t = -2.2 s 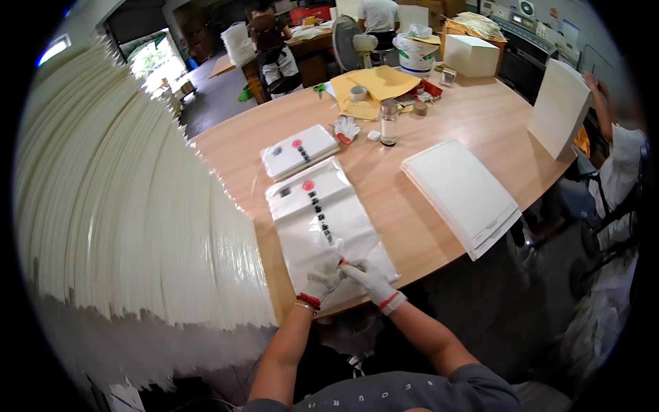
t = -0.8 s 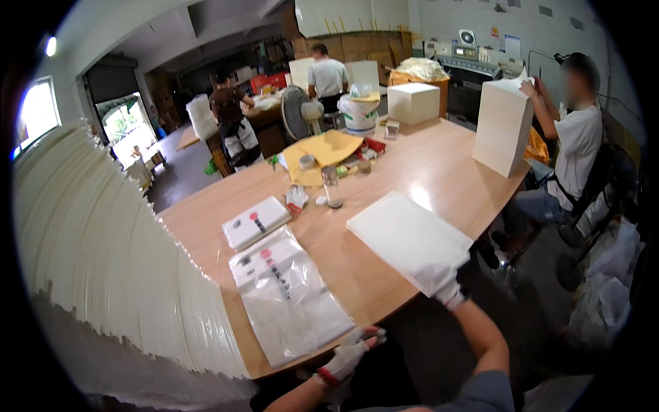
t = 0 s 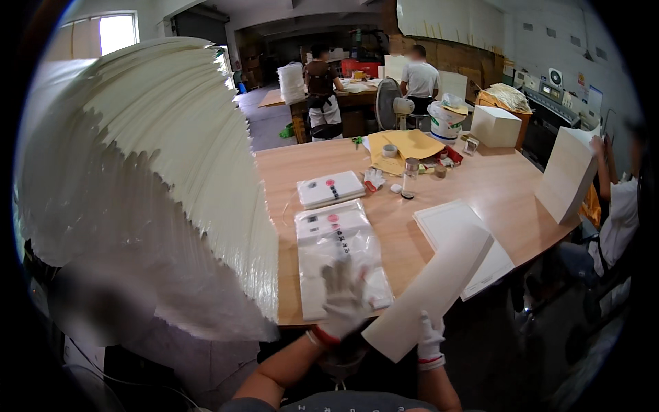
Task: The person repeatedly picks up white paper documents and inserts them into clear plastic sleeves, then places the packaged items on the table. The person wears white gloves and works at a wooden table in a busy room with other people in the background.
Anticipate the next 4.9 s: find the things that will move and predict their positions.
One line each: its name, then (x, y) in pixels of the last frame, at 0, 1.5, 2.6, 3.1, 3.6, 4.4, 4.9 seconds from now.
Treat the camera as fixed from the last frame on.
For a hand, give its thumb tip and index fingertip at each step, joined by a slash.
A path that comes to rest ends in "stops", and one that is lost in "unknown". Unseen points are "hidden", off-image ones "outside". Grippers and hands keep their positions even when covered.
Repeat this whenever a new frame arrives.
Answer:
white paper document: (432, 288) (357, 322) (346, 334) (284, 170) (66, 85) hidden hidden
clear printed plastic sleeve: (340, 257) (350, 265) (350, 331) (296, 161) (71, 83) hidden hidden
clear printed plastic sleeve: hidden (328, 243) (328, 243) (328, 243) (328, 243) (337, 259) (336, 253)
left hand: (370, 293)/(364, 267) (322, 299)/(320, 288) (328, 378)/(329, 377) (96, 363)/(104, 349) unknown
right hand: (423, 313)/(425, 303) (395, 295)/(407, 277) (433, 368)/(427, 360) (384, 210)/(377, 183) (119, 33)/(135, 65) (381, 314)/(375, 319) (369, 287)/(376, 280)

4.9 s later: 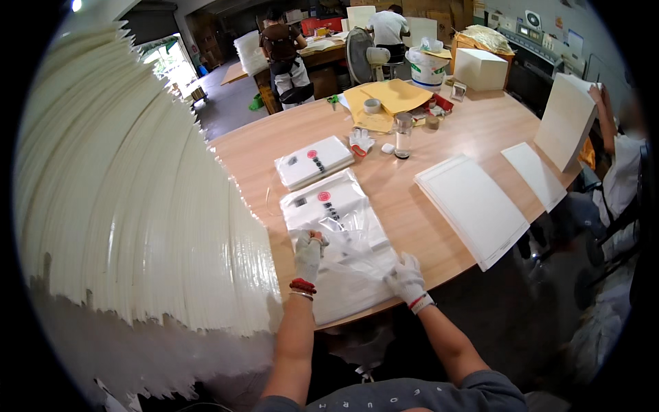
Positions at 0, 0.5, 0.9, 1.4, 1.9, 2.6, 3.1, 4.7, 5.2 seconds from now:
white paper document: (473, 208) (473, 208) (475, 206) (457, 269) (451, 269) (400, 292) (378, 307) outside hidden
clear printed plastic sleeve: (340, 239) (345, 241) (356, 249) (350, 262) (350, 262) (354, 260) (355, 254) hidden hidden
left hand: (325, 237)/(327, 238) (364, 256)/(358, 239) (354, 290)/(347, 270) (435, 301)/(438, 301) (428, 348)/(428, 317) (422, 288)/(426, 273) (339, 302)/(335, 287) unknown
right hand: (384, 272)/(390, 263) (358, 299)/(354, 290) (484, 264)/(490, 242) (459, 318)/(456, 309) (437, 312)/(439, 299) (426, 310)/(423, 298) (410, 278)/(414, 261) unknown

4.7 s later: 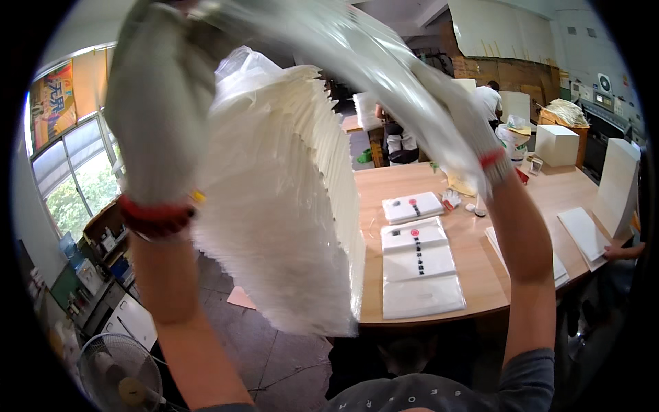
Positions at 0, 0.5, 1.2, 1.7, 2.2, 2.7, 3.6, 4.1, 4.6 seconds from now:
white paper document: (360, 67) (212, 82) hidden hidden hidden hidden hidden hidden hidden
clear printed plastic sleeve: (360, 67) (211, 82) hidden hidden hidden hidden hidden hidden hidden
white paper document: (496, 245) (496, 245) (496, 245) (496, 245) (496, 245) (523, 246) (497, 271) (443, 299) (420, 307)
left hand: (157, 22)/(180, 8) (135, 202)/(139, 197) (423, 293)/(419, 293) (403, 257)/(404, 258) (435, 267)/(431, 253) (424, 292)/(424, 278) (467, 340)/(471, 309) (463, 306)/(466, 292) (398, 307)/(399, 295)
right hand: (429, 77)/(407, 79) (288, 54)/(291, 71) (456, 312)/(448, 318) (443, 300)/(449, 296) (420, 303)/(421, 294) (522, 296)/(531, 275) (481, 320)/(481, 313) (461, 335)/(466, 325) (458, 305)/(464, 293)

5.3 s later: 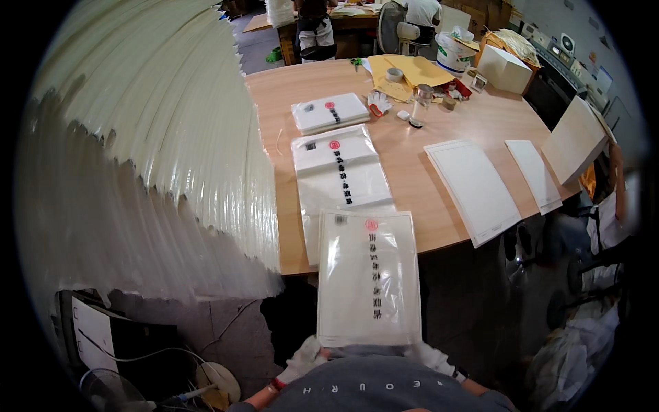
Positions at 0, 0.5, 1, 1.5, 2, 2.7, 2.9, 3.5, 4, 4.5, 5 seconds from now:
white paper document: (369, 278) (378, 293) (395, 57) hidden hidden hidden hidden hidden hidden hidden hidden
clear printed plastic sleeve: (369, 278) (377, 288) (512, 79) hidden hidden hidden hidden hidden hidden hidden hidden
white paper document: (473, 190) (473, 190) (473, 190) (473, 190) (473, 190) (473, 190) (473, 190) (473, 190) (474, 188) (472, 212) (440, 239)
clear printed plastic sleeve: (342, 183) (342, 183) (342, 183) (342, 183) (342, 183) (343, 189) (342, 190) (348, 190) (357, 196) (352, 200) (352, 200)
left hand: (327, 347)/(320, 344) (364, 336)/(368, 332) unknown
right hand: (405, 346)/(409, 324) (445, 318)/(437, 312) (464, 151)/(436, 114) unknown

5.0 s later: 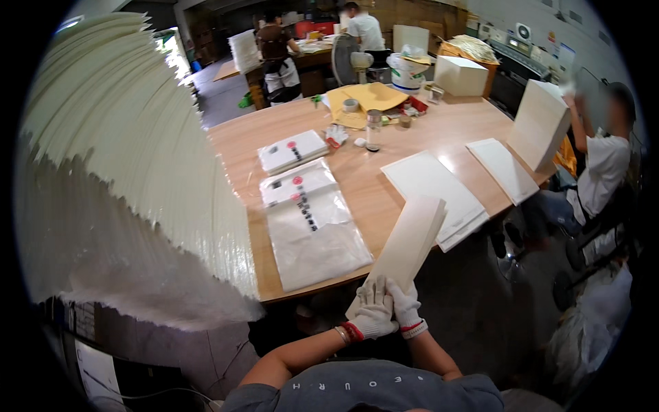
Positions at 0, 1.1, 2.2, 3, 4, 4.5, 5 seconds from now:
white paper document: (406, 250) (340, 289) (336, 298) (331, 295) hidden hidden hidden
clear printed plastic sleeve: (313, 227) (320, 226) (322, 265) (327, 304) hidden hidden hidden
clear printed plastic sleeve: hidden (301, 204) (301, 204) (301, 204) (301, 204) (301, 204) (314, 221)
left hand: (394, 319)/(387, 286) (299, 256)/(298, 244) (300, 317)/(294, 313) (324, 336)/(323, 334) unknown
right hand: (392, 280)/(394, 272) (361, 236)/(372, 230) (379, 310)/(380, 286) (387, 328)/(388, 319) unknown

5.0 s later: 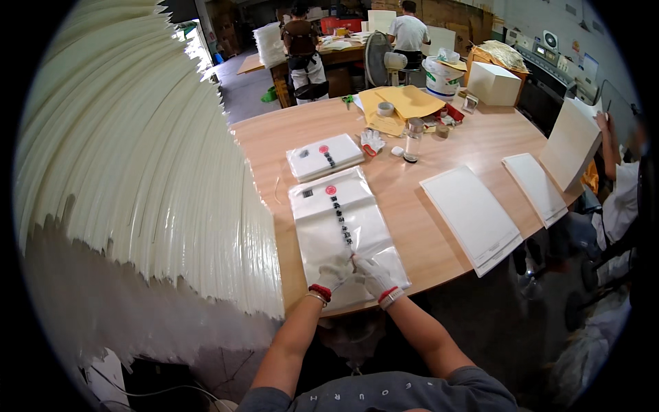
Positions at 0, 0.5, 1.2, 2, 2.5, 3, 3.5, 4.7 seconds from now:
white paper document: (471, 216) (471, 216) (471, 214) (439, 291) (452, 280) (373, 300) (368, 316) (374, 332)
clear printed plastic sleeve: (343, 235) (342, 235) (343, 250) (348, 252) (344, 252) (359, 257) (364, 260) (374, 313)
left hand: (354, 259)/(350, 257) (358, 229)/(356, 218) (348, 292)/(345, 275) (418, 326)/(413, 301) (362, 255)/(357, 241) (389, 293)/(392, 283) (331, 303)/(317, 288) (372, 371)/(375, 371)
right hand: (360, 263)/(358, 262) (353, 256)/(356, 253) (472, 260)/(480, 239) (451, 304)/(437, 299) (449, 322)/(448, 313) (410, 279)/(419, 267) (406, 289)/(419, 268) (434, 356)/(424, 349)

